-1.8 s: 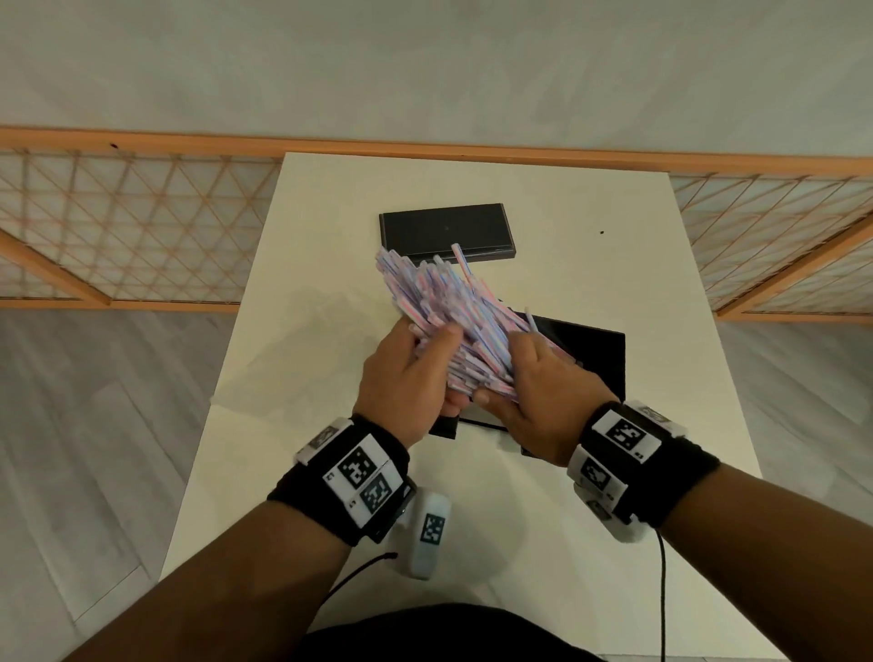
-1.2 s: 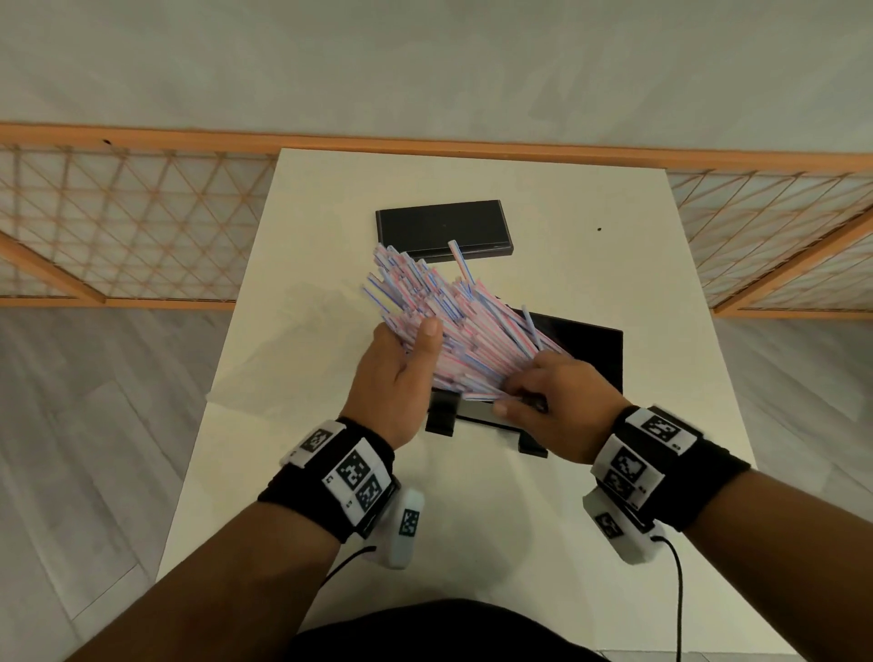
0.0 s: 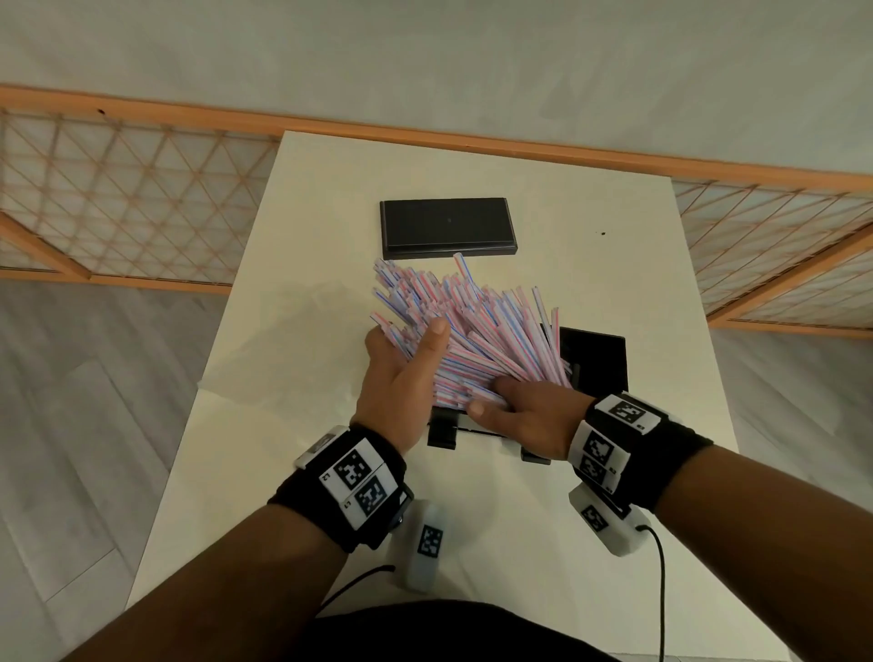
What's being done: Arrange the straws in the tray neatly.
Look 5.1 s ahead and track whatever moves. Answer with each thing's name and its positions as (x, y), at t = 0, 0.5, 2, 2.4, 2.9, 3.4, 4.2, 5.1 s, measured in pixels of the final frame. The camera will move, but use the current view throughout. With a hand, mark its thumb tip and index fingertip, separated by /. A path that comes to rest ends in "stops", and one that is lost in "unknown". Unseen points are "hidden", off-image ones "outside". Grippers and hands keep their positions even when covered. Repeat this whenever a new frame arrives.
bundle of pink and blue straws: (471, 332) (474, 336) (475, 334) (477, 333) (472, 331) (472, 332) (476, 339) (450, 334)
left hand: (446, 312)/(411, 315) (455, 324)/(417, 324) (445, 325)/(422, 326) (455, 328)/(427, 327) (473, 346)/(433, 325) (472, 349)/(422, 321) (486, 375)/(434, 338) (483, 386)/(447, 335)
right hand: (462, 405)/(489, 412) (458, 417)/(484, 414) (477, 433)/(481, 408) (467, 439)/(480, 397) (461, 432)/(454, 378) (446, 430)/(459, 371) (535, 396)/(551, 404) (504, 385)/(505, 345)

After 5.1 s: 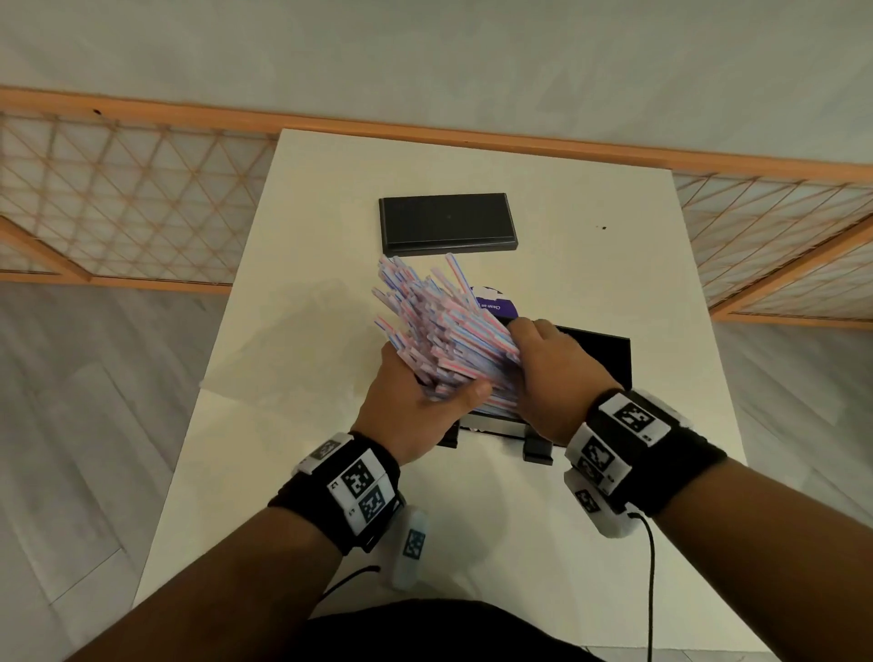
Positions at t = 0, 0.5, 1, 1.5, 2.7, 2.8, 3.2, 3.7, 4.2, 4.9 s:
bundle of pink and blue straws: (452, 332) (466, 336) (470, 332) (469, 330) (467, 327) (466, 328) (472, 329) (472, 331) stops
left hand: (485, 383)/(448, 332) (468, 344)/(433, 315) (454, 325)/(431, 305) (434, 321)/(426, 311) (472, 383)/(445, 342) (468, 369)/(442, 336) (406, 302)/(374, 285) (406, 300)/(394, 299) (418, 298)/(412, 309) (432, 318)/(400, 307)
right hand: (506, 382)/(507, 342) (493, 441)/(507, 425) (486, 440)/(486, 418) (472, 446)/(495, 425) (476, 450)/(474, 407) (472, 450)/(470, 396) (458, 446)/(469, 384) (446, 444)/(461, 391) (443, 446)/(452, 373) (518, 447)/(534, 425)

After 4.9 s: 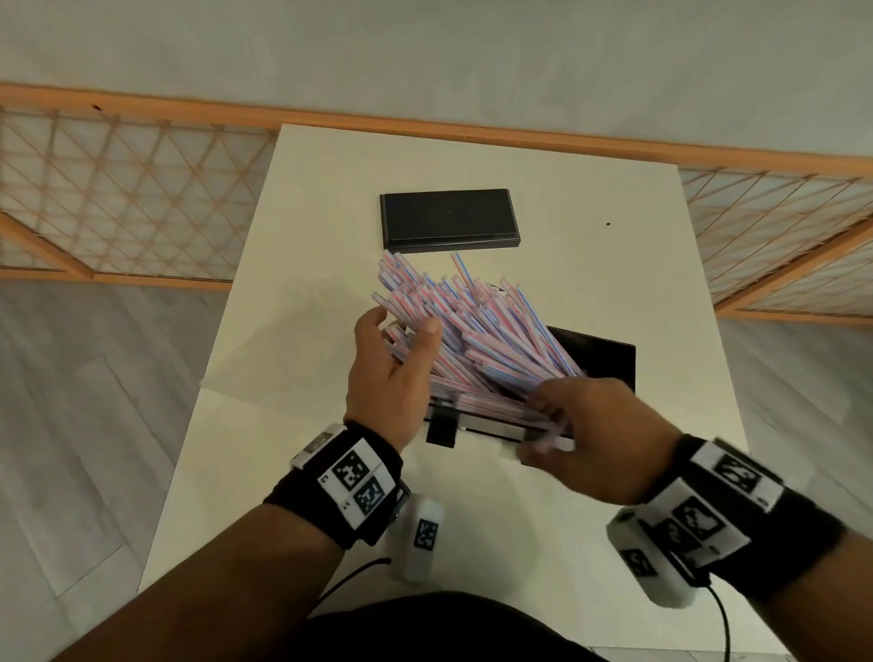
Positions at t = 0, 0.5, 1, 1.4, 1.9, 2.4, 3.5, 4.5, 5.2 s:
left hand: (432, 317)/(400, 306) (444, 319)/(424, 318) (445, 302)/(415, 305) (480, 299)/(461, 257) (483, 320)/(470, 280) (428, 281)/(437, 292) (415, 277)/(407, 308) (426, 295)/(407, 313) (444, 302)/(436, 308)
right hand: (519, 448)/(536, 426) (514, 407)/(535, 399) (523, 401)/(560, 383) (491, 403)/(518, 342) (476, 389)/(503, 329) (497, 424)/(522, 421) (463, 438)/(479, 403) (457, 438)/(470, 397) (458, 446)/(468, 399)

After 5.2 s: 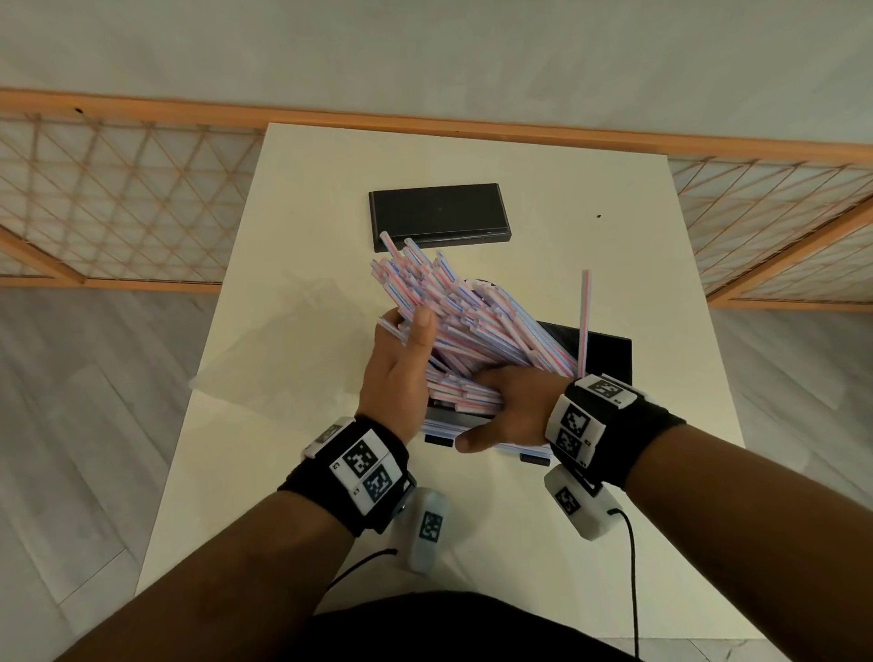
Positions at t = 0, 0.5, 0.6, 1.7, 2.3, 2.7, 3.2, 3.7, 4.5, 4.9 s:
bundle of pink and blue straws: (468, 332) (468, 328) (468, 329) (470, 329) (462, 336) (486, 354) (488, 352) (487, 348) (480, 340) (471, 332)
single pink striped straw: hidden hidden hidden (476, 483) (476, 483) (469, 477) (479, 469) (491, 461) (506, 368) hidden
left hand: (430, 298)/(425, 305) (419, 296)/(401, 297) (423, 306)/(409, 299) (406, 288)/(412, 304) (414, 293)/(404, 300) (414, 298)/(407, 308) (424, 306)/(411, 309) (417, 307)/(393, 294) (429, 302)/(390, 269) (393, 296)/(369, 274)
right hand: (450, 443)/(460, 395) (445, 439)/(450, 383) (448, 439)/(460, 400) (440, 433)/(455, 392) (477, 424)/(486, 381) (471, 511)/(474, 485) (497, 491)/(490, 480) (504, 469)/(514, 471) (557, 402)/(539, 380) (525, 367)/(522, 369)

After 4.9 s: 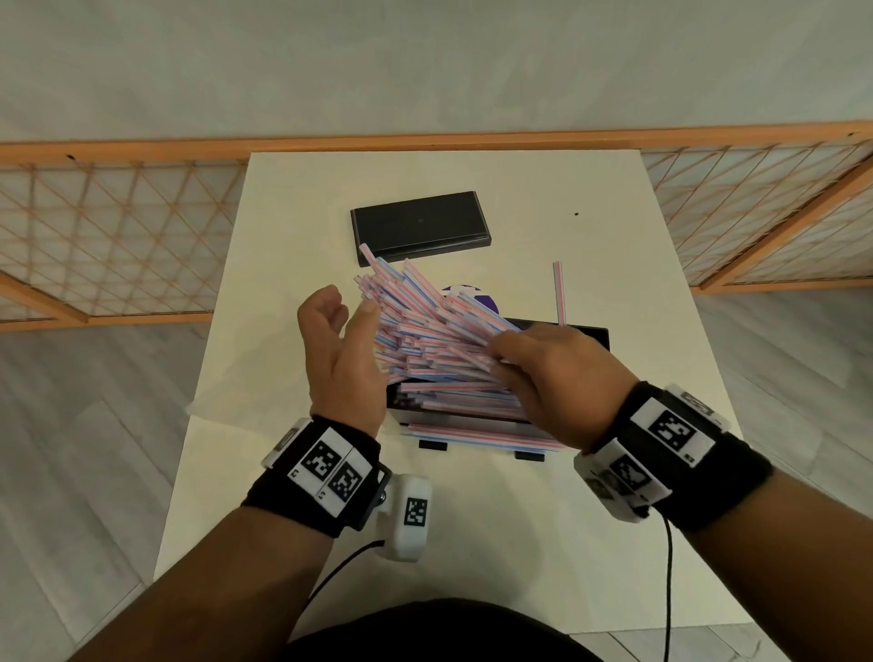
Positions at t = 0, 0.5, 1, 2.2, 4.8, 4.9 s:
bundle of pink and blue straws: (445, 334) (456, 347) (458, 345) (452, 340) hidden (458, 361)
single pink striped straw: (561, 307) (540, 298) hidden hidden hidden hidden
left hand: (366, 306)/(345, 287) (409, 308)/(383, 304) (397, 300)/(382, 307) (361, 299)/(390, 316) (577, 247)/(541, 259) (515, 196)/(492, 222)
right hand: (499, 363)/(498, 366) (526, 344)/(543, 342) (507, 338)/(507, 342) (457, 434)/(471, 391) unknown

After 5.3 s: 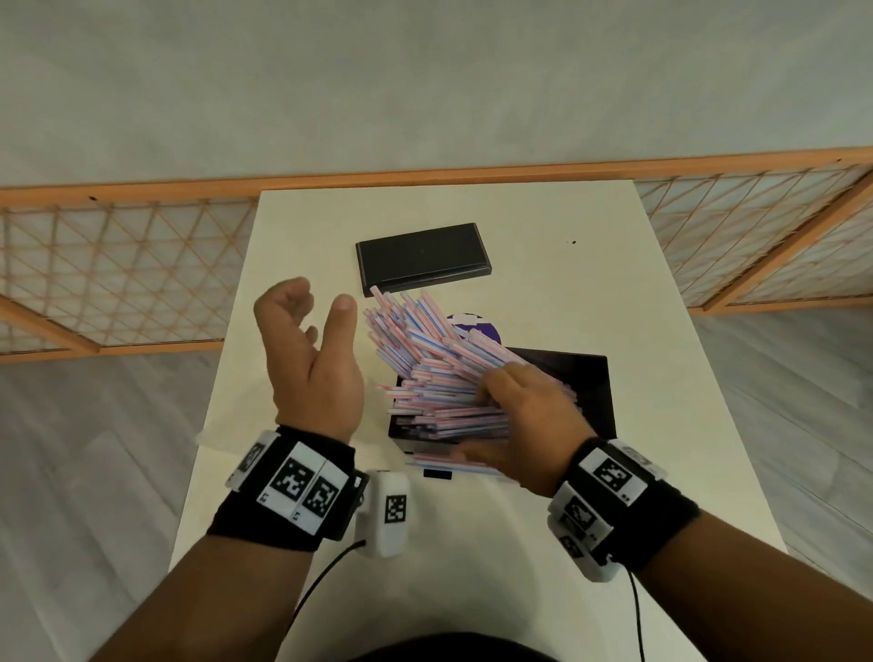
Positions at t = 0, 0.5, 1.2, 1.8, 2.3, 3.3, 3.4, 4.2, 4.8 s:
bundle of pink and blue straws: (450, 369) (457, 373) (455, 374) (470, 381) (470, 381) (470, 381) (470, 381) (450, 371) (437, 370)
small bunch of striped straws: (464, 465) (464, 465) (464, 465) (464, 465) (486, 476) (453, 497) (450, 499) (446, 404) (417, 378)
left hand: (340, 303)/(313, 286) (388, 340)/(377, 335) (387, 345)/(377, 344) (398, 443)/(405, 442) (415, 466)/(417, 472) (416, 478)/(419, 477) (419, 477)/(422, 479) (411, 463)/(410, 466) (369, 312)/(372, 329)
right hand: (453, 457)/(481, 409) (478, 436)/(490, 421) (469, 458)/(486, 431) (537, 518)/(570, 503) (526, 511)/(547, 475) (481, 550)/(480, 493) (477, 543)/(477, 497) (437, 431)/(465, 383) (458, 372)/(466, 371)

